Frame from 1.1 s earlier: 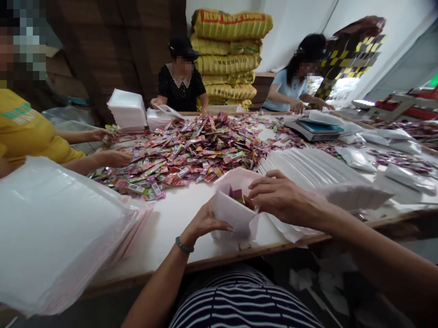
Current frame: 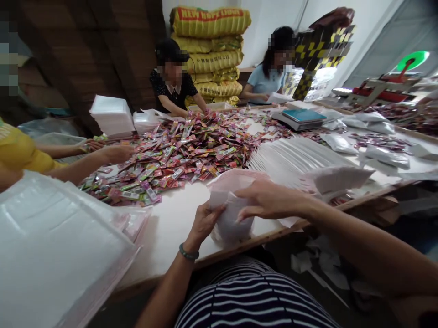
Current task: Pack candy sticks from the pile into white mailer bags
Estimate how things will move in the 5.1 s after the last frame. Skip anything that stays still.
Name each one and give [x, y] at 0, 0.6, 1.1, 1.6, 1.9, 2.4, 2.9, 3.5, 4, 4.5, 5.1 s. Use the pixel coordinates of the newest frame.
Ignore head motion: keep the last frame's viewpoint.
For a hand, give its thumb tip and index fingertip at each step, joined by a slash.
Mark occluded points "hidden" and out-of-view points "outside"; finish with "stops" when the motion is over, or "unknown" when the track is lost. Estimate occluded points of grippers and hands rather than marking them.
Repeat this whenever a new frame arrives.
white mailer bag: [231, 211] [228, 236] [230, 235] [229, 238] [224, 238] [221, 233] [223, 236] [228, 240] [224, 228] [329, 99] hidden
left hand: [227, 205]/[226, 210] [209, 199]/[213, 198] [206, 199]/[211, 197] [207, 208]/[204, 203] [205, 210]/[201, 211] [196, 210]/[192, 215] [195, 213]/[198, 215] [193, 241]/[200, 238] [215, 213]/[209, 209] [202, 213]/[198, 210] [214, 235]/[214, 236]
right hand: [234, 208]/[234, 208] [218, 195]/[225, 196] [256, 163]/[248, 168] unknown

